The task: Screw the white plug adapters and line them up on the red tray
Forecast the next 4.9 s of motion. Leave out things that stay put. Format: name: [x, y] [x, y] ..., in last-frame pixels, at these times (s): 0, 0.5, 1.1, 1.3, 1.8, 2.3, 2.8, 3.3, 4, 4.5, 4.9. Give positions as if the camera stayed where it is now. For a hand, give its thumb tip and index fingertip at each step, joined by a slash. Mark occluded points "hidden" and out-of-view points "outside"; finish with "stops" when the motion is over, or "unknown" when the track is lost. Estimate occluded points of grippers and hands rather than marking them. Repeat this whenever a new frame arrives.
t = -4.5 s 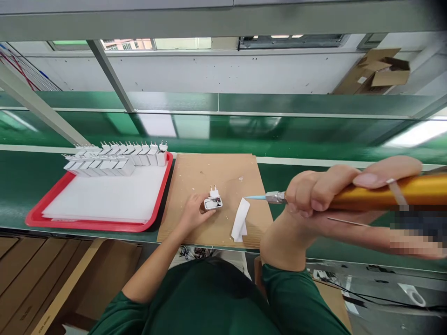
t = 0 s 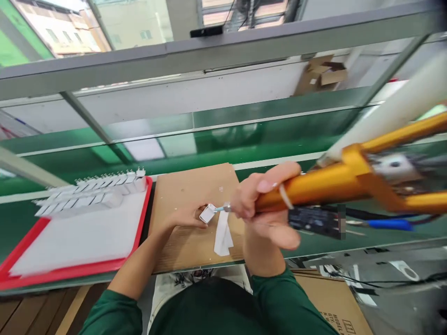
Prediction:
orange dispenser tool with blue tip: [307, 188] [264, 207] [258, 206] [261, 209] [271, 204] [275, 203] [274, 204] [274, 205] [283, 211] [281, 210] [276, 212]
white plug adapter: [207, 213] [202, 219] [203, 216] [207, 214] [205, 213] [206, 214] [205, 214] [205, 215] [228, 218] stops
left hand: [213, 217]/[213, 205] [203, 224]/[207, 210] [208, 228]/[202, 212] [206, 225]/[204, 208] [201, 223]/[203, 203] [203, 224]/[204, 203] [202, 223]/[205, 203] [203, 224]/[205, 203] [232, 229]/[226, 207] stops
right hand: [294, 254]/[265, 194] [300, 246]/[267, 192] [298, 249]/[269, 199] [300, 258]/[272, 200] [303, 256]/[269, 196] [295, 242]/[271, 200] [289, 238]/[271, 201] [298, 250]/[271, 202] [380, 303]/[281, 213] [356, 277]/[275, 213] [296, 266]/[277, 211]

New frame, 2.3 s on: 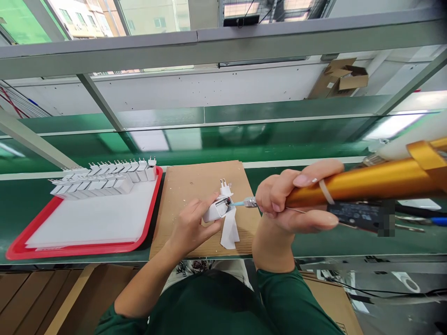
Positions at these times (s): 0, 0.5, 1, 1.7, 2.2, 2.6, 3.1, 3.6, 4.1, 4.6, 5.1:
white plug adapter: [219, 206] [218, 206] [218, 206] [239, 212] [240, 210] [240, 211] [238, 211] [236, 212] [238, 211] [235, 210] [217, 210]
left hand: [215, 215]/[219, 195] [214, 214]/[219, 195] [215, 215]/[219, 195] [242, 223]/[237, 202] [246, 223]/[240, 200] [245, 223]/[239, 199] [242, 222]/[236, 200] [239, 222]/[234, 200] [242, 223]/[237, 200] [239, 222]/[234, 200] [221, 221]/[213, 203]
right hand: [337, 230]/[307, 192] [330, 226]/[306, 193] [341, 237]/[309, 193] [428, 289]/[319, 204] [402, 265]/[313, 203] [338, 251]/[315, 202] [362, 253]/[315, 202] [409, 247]/[313, 199] [364, 243]/[314, 197] [425, 287]/[315, 197] [273, 170]/[304, 147]

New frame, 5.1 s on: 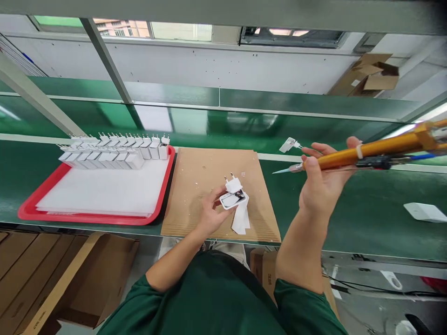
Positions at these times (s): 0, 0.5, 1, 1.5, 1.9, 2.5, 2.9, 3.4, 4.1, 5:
orange dispenser tool with blue tip: [356, 155] [357, 129] stops
white plug adapter: [232, 196] [239, 200] [237, 200] [237, 202] [224, 196] [215, 196] [217, 196] [216, 197] [215, 198] [145, 158]
white plug adapter: [288, 145] [288, 145] [288, 145] [288, 145] [288, 145] [236, 140] [263, 172] [276, 179] stops
left hand: [236, 207]/[228, 188] [239, 209]/[231, 191] [239, 211]/[234, 195] [234, 208]/[235, 197] [221, 204]/[220, 188] [216, 204]/[214, 190] [217, 203]/[216, 193] [216, 202]/[217, 198] [211, 206]/[214, 199] [150, 165]/[151, 159]
right hand: [310, 161]/[350, 140] [291, 207]/[299, 195] [231, 218]/[237, 218] [231, 219]/[239, 223] [246, 198]/[241, 200] [232, 142]/[237, 136] [259, 174]/[268, 163] [222, 199]/[222, 183] [216, 199]/[213, 190] [305, 188]/[317, 180]

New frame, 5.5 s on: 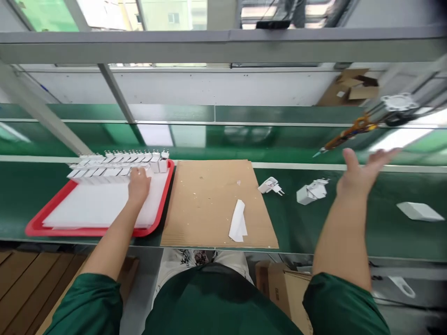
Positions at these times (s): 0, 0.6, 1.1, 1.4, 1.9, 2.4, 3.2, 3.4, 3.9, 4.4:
orange dispenser tool with blue tip: [349, 133] [336, 143] [336, 150] [325, 146] [331, 147] [339, 155] [375, 158] [377, 157] [346, 151] [318, 132]
white plug adapter: [270, 186] [271, 185] [230, 193] [229, 195] [225, 194] [227, 191] [241, 188] [240, 190] [233, 193] [224, 198]
left hand: [150, 178]/[145, 171] [268, 195]/[267, 180] [229, 182]/[232, 180] [233, 207]/[224, 187] [215, 200]/[229, 195] [227, 200]/[227, 190] [234, 201]/[233, 185] [233, 204]/[230, 188] [231, 206]/[223, 190] [232, 208]/[218, 192]
right hand: [338, 152]/[396, 147] [309, 148]/[319, 141] [302, 162]/[304, 141] [306, 157]/[304, 137] [308, 159]/[305, 140] [317, 177]/[317, 155] [328, 196]/[322, 164] [338, 199]/[324, 167] [317, 174]/[315, 154] [284, 142]/[309, 128]

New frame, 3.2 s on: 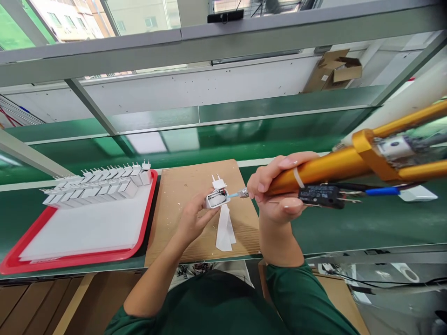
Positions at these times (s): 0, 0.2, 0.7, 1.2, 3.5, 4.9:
orange dispenser tool with blue tip: hidden hidden [292, 159] [292, 126] [327, 130] [327, 130]
white plug adapter: [217, 196] [216, 199] [209, 204] [197, 212] [179, 222] [362, 206]
left hand: [217, 209]/[215, 191] [216, 211]/[213, 194] [214, 214]/[205, 198] [213, 218]/[199, 201] [198, 226]/[181, 209] [221, 223]/[220, 209]
right hand: [288, 210]/[284, 169] [297, 214]/[285, 172] [280, 181]/[279, 156] [262, 139]/[287, 120] [203, 243]/[199, 221] [336, 201]/[365, 197]

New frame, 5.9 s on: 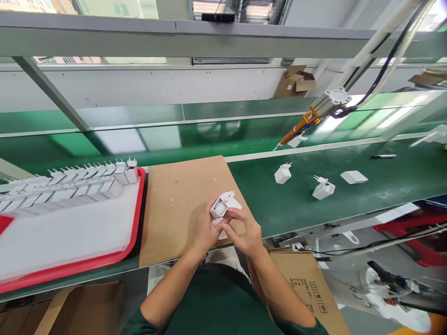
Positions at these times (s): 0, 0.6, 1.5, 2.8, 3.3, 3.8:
large white plug adapter: [223, 206] [227, 221] [206, 211] [213, 195] stops
left hand: [230, 216]/[220, 197] [227, 230]/[224, 217] [209, 219]/[199, 202] [213, 203]/[209, 184] stops
right hand: [224, 227]/[229, 211] [227, 225]/[228, 206] [292, 125]/[296, 115] [300, 184]/[261, 167] [305, 186]/[271, 181] [306, 188]/[270, 179]

